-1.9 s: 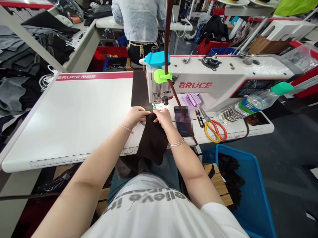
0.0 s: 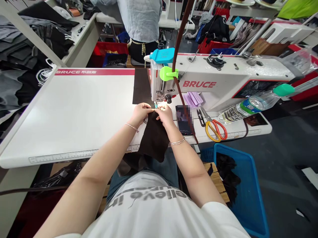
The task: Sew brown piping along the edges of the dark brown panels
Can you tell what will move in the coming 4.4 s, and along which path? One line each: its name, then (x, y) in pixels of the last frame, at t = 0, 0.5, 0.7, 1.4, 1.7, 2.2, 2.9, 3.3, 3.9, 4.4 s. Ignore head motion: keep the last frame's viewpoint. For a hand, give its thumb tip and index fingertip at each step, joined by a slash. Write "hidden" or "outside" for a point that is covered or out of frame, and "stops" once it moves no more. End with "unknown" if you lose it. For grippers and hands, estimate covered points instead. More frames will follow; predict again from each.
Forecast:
dark brown fabric panel: (155, 137) (154, 137) (155, 138) (158, 144) (158, 145) (149, 143) (149, 142) (148, 143) (149, 139) (148, 137)
brown piping strip: (157, 108) (156, 109) (157, 110) (157, 111) (157, 111) (158, 111) (159, 123) stops
left hand: (153, 110)/(149, 108) (152, 113)/(150, 109) (151, 112)/(150, 109) (154, 118)/(157, 116) (155, 118)/(157, 113) (155, 125)/(155, 114) (154, 128)/(157, 120) (154, 128)/(155, 124) (154, 125)/(153, 121) (154, 122)/(155, 120)
right hand: (155, 110)/(159, 107) (155, 110)/(158, 107) (156, 112)/(158, 107) (159, 112)/(157, 108) (159, 112)/(157, 108) (159, 114)/(157, 109) (161, 136)/(158, 137) (159, 138)/(156, 139) (161, 137)/(158, 139) (161, 137)/(158, 138)

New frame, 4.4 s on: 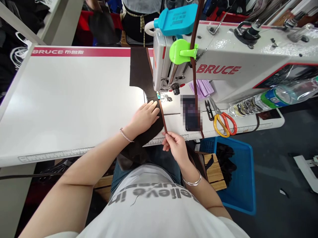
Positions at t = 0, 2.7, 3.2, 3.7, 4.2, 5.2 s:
dark brown fabric panel: (151, 133) (144, 124) (144, 124) (139, 125) (135, 125) (131, 120)
brown piping strip: (162, 116) (159, 111) (159, 110) (159, 111) (158, 111) (162, 120)
left hand: (157, 116)/(158, 113) (118, 180)/(116, 181) (130, 156)/(131, 154) unknown
right hand: (166, 133)/(161, 134) (159, 127)/(155, 123) (159, 127)/(155, 123) (159, 127)/(155, 123) (158, 128)/(154, 123) (163, 141)/(159, 143)

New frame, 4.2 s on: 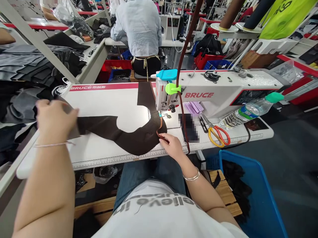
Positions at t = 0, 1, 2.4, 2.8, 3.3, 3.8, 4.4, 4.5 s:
dark brown fabric panel: (140, 140) (138, 135) hidden hidden hidden hidden (139, 131) (139, 131)
brown piping strip: (160, 126) (164, 133) stops
left hand: (80, 102)/(66, 105) (157, 149)/(156, 134) unknown
right hand: (161, 139)/(157, 136) (165, 151)/(162, 154) (169, 150)/(166, 153) stops

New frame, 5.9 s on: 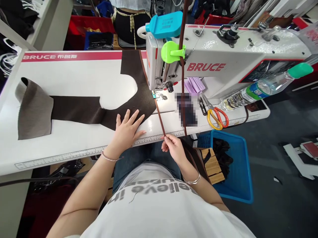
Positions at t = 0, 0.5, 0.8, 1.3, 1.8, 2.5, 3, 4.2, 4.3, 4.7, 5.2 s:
dark brown fabric panel: (134, 106) (134, 107) (135, 106) (135, 105) (137, 106) (137, 106) (137, 107) (139, 107) (139, 107) stops
left hand: (145, 130)/(144, 115) (148, 132)/(145, 116) (149, 133)/(145, 116) (152, 134)/(146, 116) (155, 135)/(149, 117) (157, 136)/(150, 118) (160, 138)/(153, 120) (161, 137)/(154, 121) (162, 138)/(155, 121) (166, 141)/(157, 130) (166, 141)/(157, 131)

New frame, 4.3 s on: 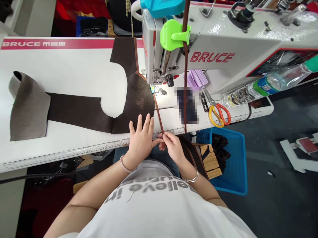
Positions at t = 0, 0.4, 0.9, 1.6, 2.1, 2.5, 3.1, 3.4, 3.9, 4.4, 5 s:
dark brown fabric panel: (136, 102) (138, 103) (138, 103) (138, 102) (138, 101) (138, 100) (138, 99) (138, 97) (138, 97) (137, 95) (137, 93)
left hand: (161, 136)/(154, 118) (165, 139)/(155, 128) (165, 140)/(156, 128) (165, 139)/(156, 128) (165, 139)/(158, 126) (165, 137)/(157, 124) (147, 127)/(146, 118) (148, 128)/(147, 118) (147, 127)/(146, 117) (145, 127)/(144, 116) (145, 127)/(143, 116)

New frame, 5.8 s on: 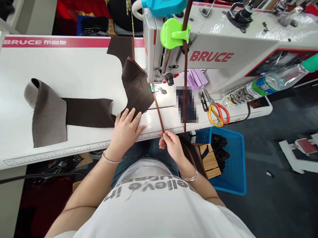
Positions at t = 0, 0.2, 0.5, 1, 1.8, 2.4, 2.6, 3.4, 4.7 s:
left hand: (145, 125)/(141, 113) (146, 126)/(141, 113) (145, 126)/(143, 115) (142, 126)/(141, 116) (146, 126)/(143, 115) (147, 126)/(144, 114) (147, 126)/(144, 114) (148, 125)/(145, 114) (152, 126)/(148, 114)

